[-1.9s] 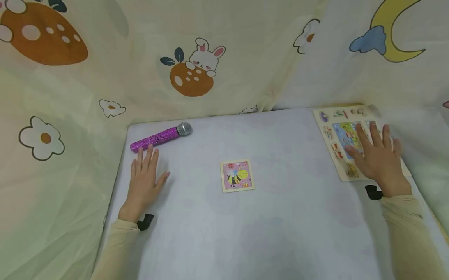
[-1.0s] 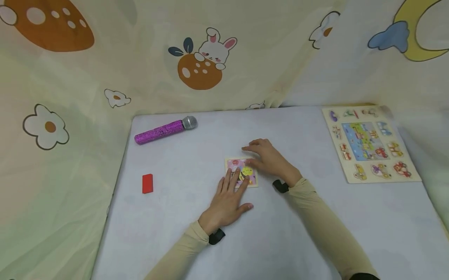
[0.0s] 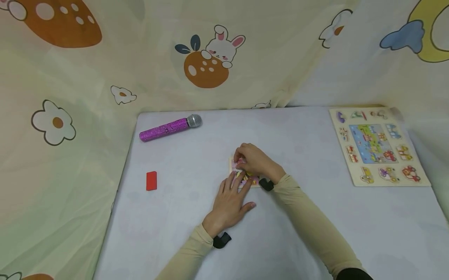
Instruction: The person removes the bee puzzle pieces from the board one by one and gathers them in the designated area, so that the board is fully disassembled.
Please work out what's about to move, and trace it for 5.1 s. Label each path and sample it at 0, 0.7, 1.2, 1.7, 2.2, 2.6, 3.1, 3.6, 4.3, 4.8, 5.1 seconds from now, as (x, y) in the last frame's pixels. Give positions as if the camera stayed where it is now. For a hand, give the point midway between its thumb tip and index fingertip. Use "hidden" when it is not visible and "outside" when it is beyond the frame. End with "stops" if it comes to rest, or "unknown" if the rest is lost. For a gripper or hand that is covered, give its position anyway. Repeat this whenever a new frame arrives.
pink corner puzzle piece with red mark: (236, 163) (236, 164) (236, 163) (236, 163) (236, 163) (237, 159) (245, 154) (266, 147) (280, 148) stops
right hand: (237, 165) (237, 164) (236, 164) (237, 164) (237, 165) (237, 157) (247, 153) (269, 147) (283, 147) stops

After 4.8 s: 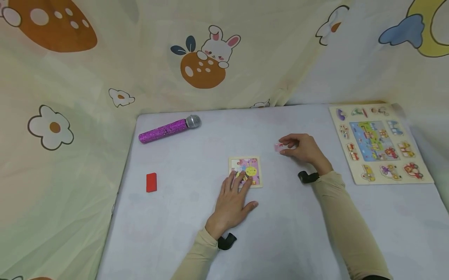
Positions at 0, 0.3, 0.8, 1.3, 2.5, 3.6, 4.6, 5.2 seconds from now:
pink edge puzzle piece: (245, 162) (245, 162) (245, 162) (245, 162) (245, 162) (257, 156) (292, 148) (289, 149)
right hand: (283, 147) (283, 149) (282, 148) (254, 160) (247, 164) (260, 155) (298, 148) (295, 149)

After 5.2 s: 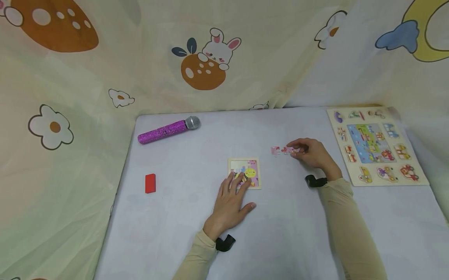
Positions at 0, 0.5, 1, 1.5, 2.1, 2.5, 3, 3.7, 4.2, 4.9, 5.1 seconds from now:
pink corner puzzle piece with yellow tab: (253, 163) (253, 163) (253, 163) (253, 163) (252, 164) (253, 163) (253, 164) (252, 164) (266, 159) (304, 152) (305, 152)
right hand: (293, 151) (294, 150) (284, 148) (257, 165) (256, 165) (256, 165) (256, 165) (256, 166) (270, 158) (311, 151) (310, 151)

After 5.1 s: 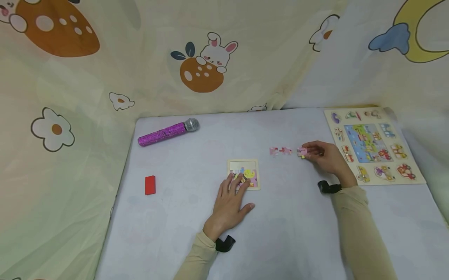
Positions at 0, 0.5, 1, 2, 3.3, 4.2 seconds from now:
bee tail puzzle piece: hidden (234, 174) (234, 174) (234, 174) (235, 171) (270, 158)
right hand: (308, 152) (306, 151) (305, 151) (243, 168) (239, 170) (273, 158)

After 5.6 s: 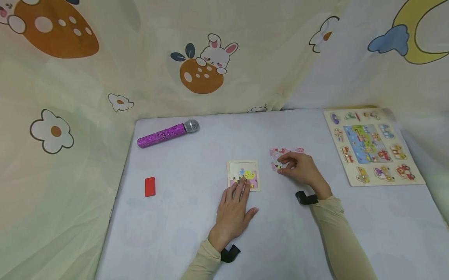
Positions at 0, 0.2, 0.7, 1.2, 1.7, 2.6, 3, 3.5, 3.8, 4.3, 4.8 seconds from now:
right hand: (281, 167) (281, 168) (279, 166) (260, 168) (246, 173) stops

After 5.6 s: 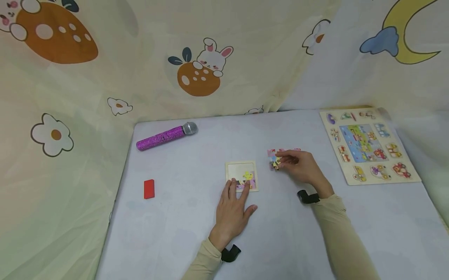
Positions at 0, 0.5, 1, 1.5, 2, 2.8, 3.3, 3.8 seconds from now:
striped bee body puzzle piece: (275, 161) (289, 164) stops
right hand: (280, 162) (295, 164) (292, 166) (291, 165) (267, 169) (255, 177) stops

